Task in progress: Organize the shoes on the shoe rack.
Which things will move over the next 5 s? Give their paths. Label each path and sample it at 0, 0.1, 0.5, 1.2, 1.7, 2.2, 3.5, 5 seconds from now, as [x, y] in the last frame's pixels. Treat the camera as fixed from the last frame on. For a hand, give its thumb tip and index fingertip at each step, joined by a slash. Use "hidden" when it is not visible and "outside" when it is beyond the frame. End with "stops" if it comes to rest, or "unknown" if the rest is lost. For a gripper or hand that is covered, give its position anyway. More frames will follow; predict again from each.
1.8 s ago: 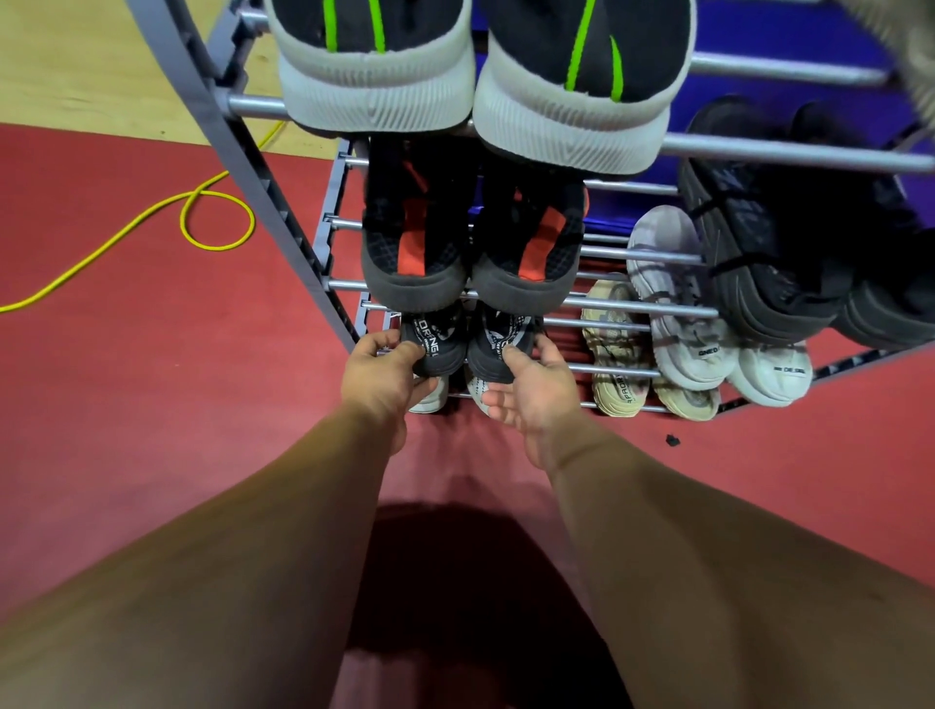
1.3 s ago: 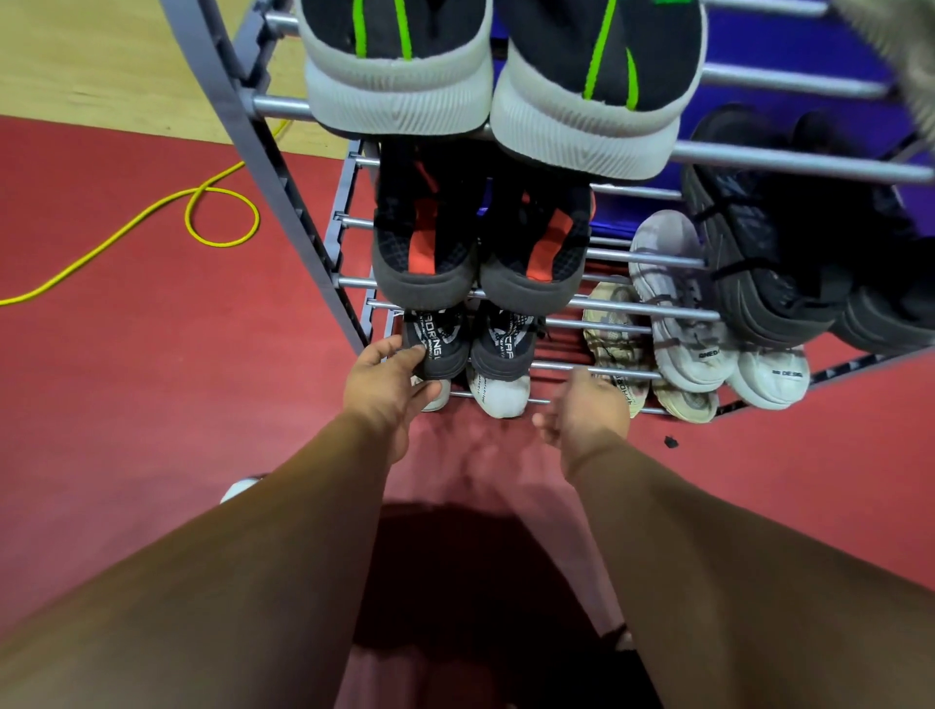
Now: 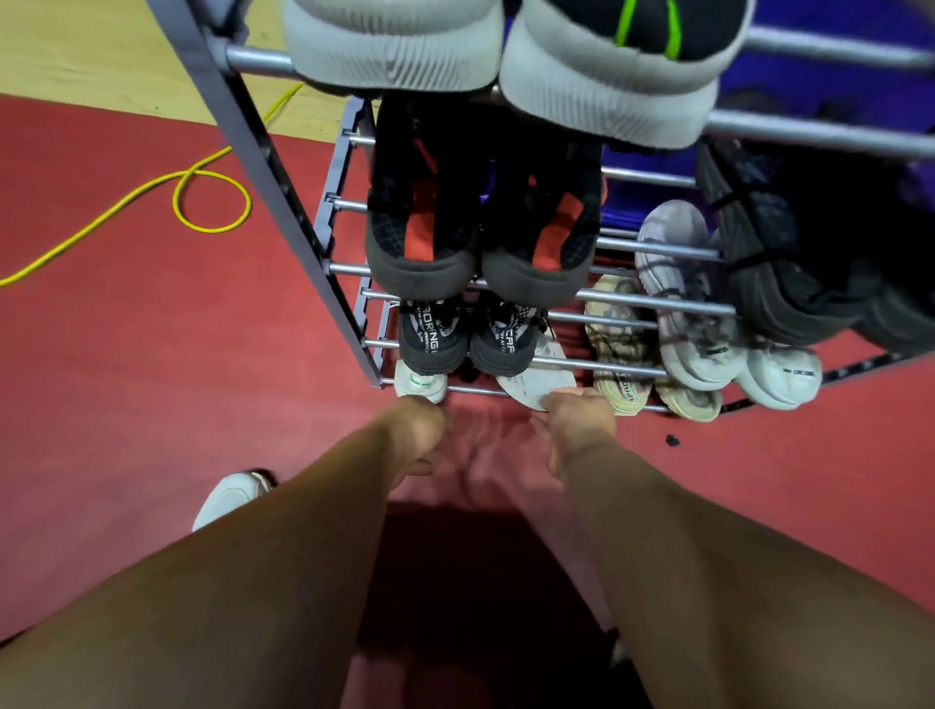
white sneaker with green heel stripe: [538, 374] [548, 389] [576, 449] [525, 502] [515, 429] [510, 396] [475, 386] [478, 373]
right hand: [541, 404]/[552, 395] [563, 422]/[575, 409] [657, 482]/[653, 470] [591, 422]/[578, 427] [505, 444]/[498, 454] [506, 397]/[513, 388] [481, 383]/[485, 372] [720, 431]/[717, 411]

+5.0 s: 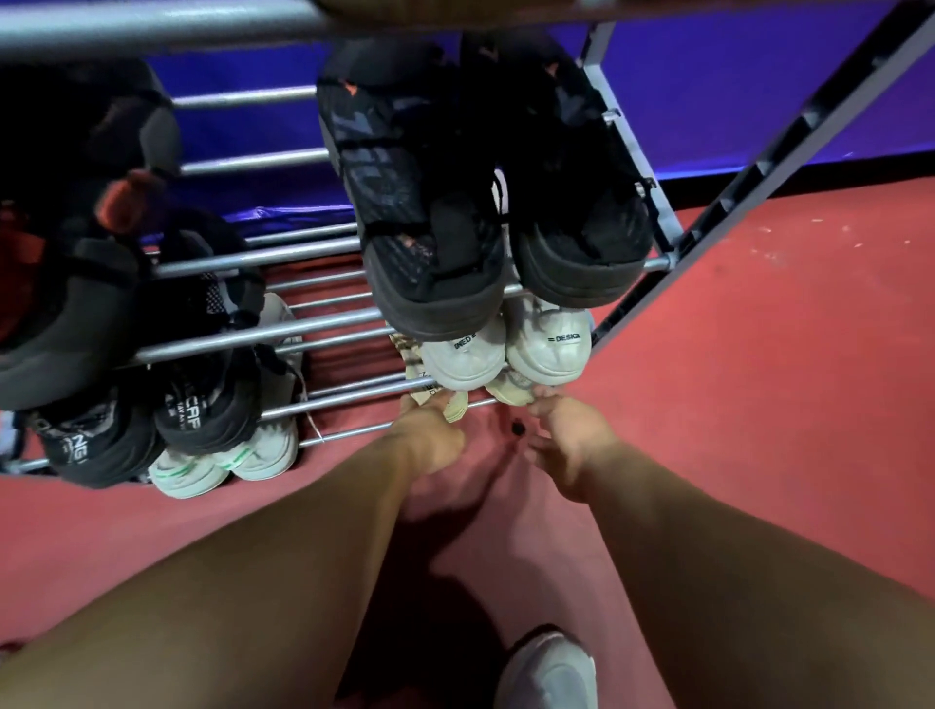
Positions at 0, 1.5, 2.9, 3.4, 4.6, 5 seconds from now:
beige sneaker with lettered heel tab: [511, 386] [630, 544] hidden outside [527, 404] [525, 400]
left hand: [452, 437]/[448, 380] [450, 611]/[453, 614] unknown
right hand: [527, 418]/[520, 397] [734, 553]/[717, 542] unknown

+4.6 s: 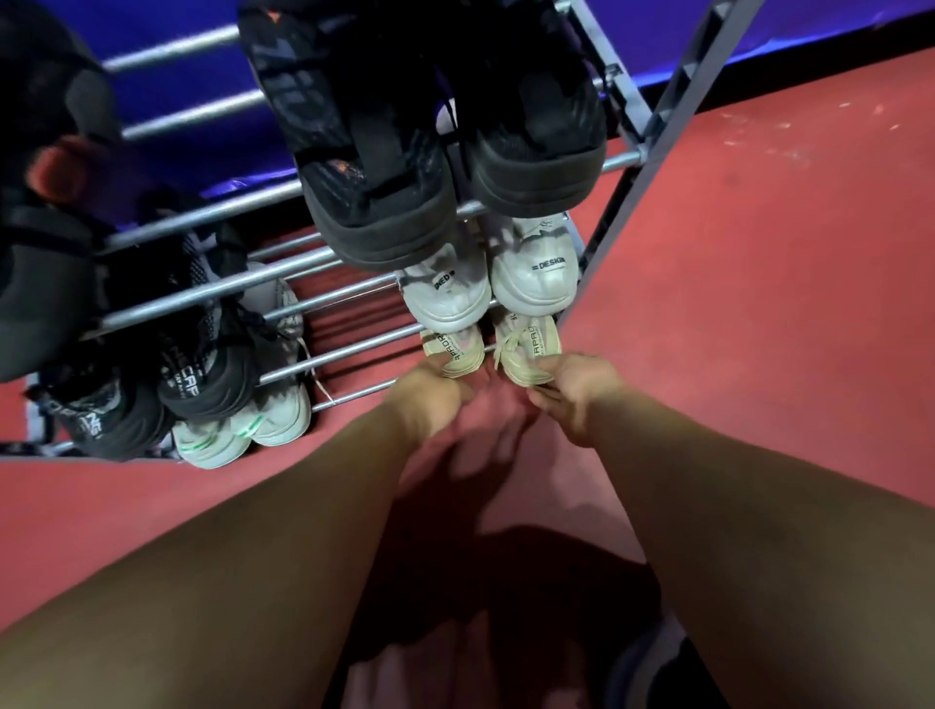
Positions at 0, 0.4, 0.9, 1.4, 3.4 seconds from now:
beige sneaker with lettered heel tab: [527, 344] [525, 340] [505, 334] [503, 343] [503, 343]
left hand: [474, 394]/[463, 359] [481, 392]/[462, 342] [471, 403]/[446, 353] [415, 369]/[416, 374] [449, 402]/[436, 292]
right hand: [525, 363]/[533, 359] [529, 358]/[536, 334] [510, 350]/[520, 324] [541, 335]/[541, 330] unknown

